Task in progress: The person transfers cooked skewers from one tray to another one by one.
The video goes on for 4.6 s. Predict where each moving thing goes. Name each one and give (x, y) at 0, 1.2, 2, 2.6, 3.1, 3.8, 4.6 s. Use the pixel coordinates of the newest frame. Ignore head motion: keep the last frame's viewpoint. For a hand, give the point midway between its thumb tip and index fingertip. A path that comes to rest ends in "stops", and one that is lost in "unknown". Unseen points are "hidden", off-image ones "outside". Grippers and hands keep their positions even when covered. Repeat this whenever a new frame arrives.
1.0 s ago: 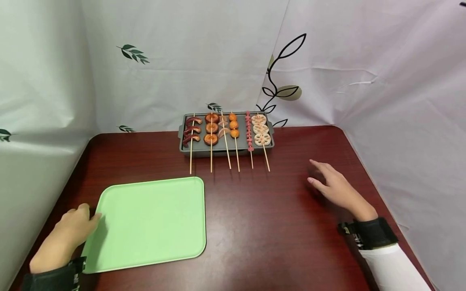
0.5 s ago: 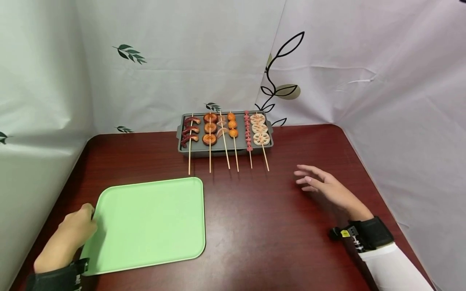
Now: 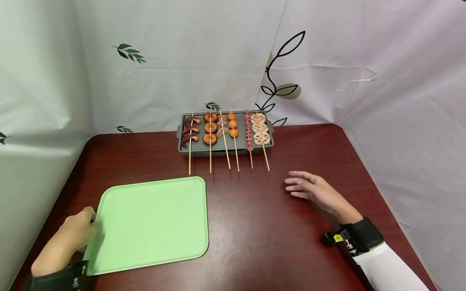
light green tray: hidden (178, 214) (192, 204) (208, 198) (218, 195) (223, 193) (230, 191)
right hand: (296, 177) (281, 181) (275, 181) (273, 184) (269, 184) (272, 185) (277, 180)

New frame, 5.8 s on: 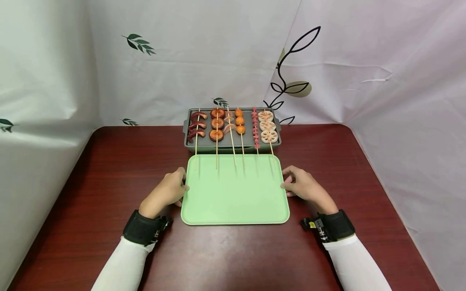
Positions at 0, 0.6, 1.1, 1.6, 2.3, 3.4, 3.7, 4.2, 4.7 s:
dark red octopus tentacle skewer: (197, 134) (197, 134) (197, 134) (197, 134) (197, 134) (196, 132) (195, 131) (192, 137) (189, 150)
left hand: (187, 186) (187, 185) (188, 185) (183, 175) (191, 153) (195, 152) (194, 153) (191, 164) (189, 181)
right hand: (283, 180) (285, 185) (286, 189) stops

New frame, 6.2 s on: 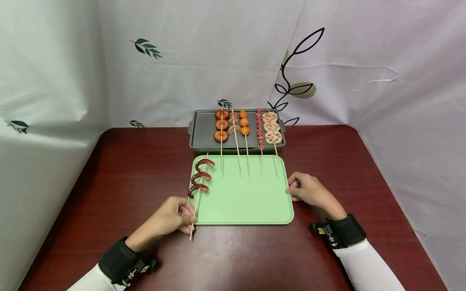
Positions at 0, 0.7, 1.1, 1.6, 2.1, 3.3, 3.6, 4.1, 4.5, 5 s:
left hand: (194, 220) (197, 221) (198, 219) (198, 216) (195, 192) (218, 156) (221, 156) (223, 154) (223, 154) (223, 158)

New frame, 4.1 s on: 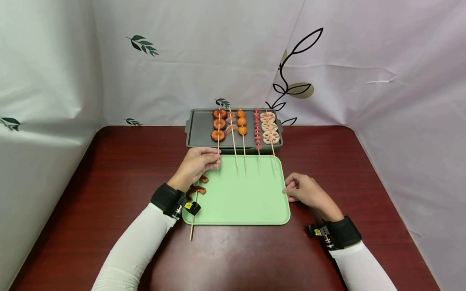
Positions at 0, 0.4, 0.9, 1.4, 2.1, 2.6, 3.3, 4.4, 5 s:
brown mushroom skewer: (218, 136) (218, 136) (219, 137) (221, 144) (217, 162) (216, 179) (216, 193) stops
left hand: (220, 154) (220, 154) (220, 158) (221, 169) (217, 192) (216, 210) (215, 225) (216, 220) (211, 203)

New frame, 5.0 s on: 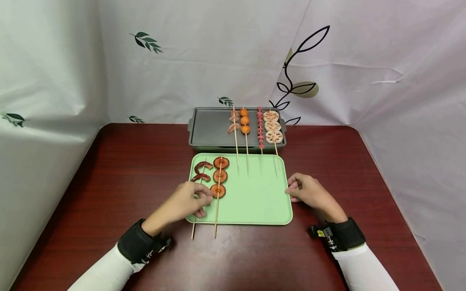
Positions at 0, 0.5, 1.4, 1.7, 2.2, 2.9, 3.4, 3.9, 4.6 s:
pink shrimp skewer: (235, 131) (235, 131) (235, 131) (235, 131) (234, 130) (233, 127) (232, 136) (235, 148) (234, 163)
left hand: (213, 202) (217, 172) (230, 150) (234, 149) (236, 149) (235, 152) (234, 165) (234, 181) (234, 198)

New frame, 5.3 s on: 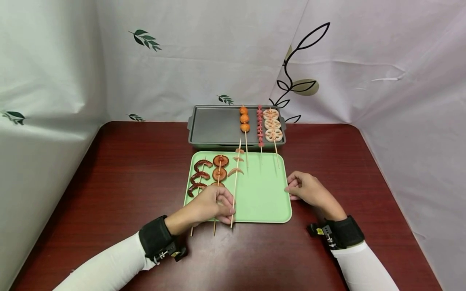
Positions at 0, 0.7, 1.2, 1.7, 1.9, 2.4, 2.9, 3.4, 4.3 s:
pink shrimp skewer: (237, 176) (235, 185) stops
left hand: (234, 212) (232, 219) (233, 219) (235, 217) (235, 215) (235, 214) (227, 191) (197, 169) (188, 180)

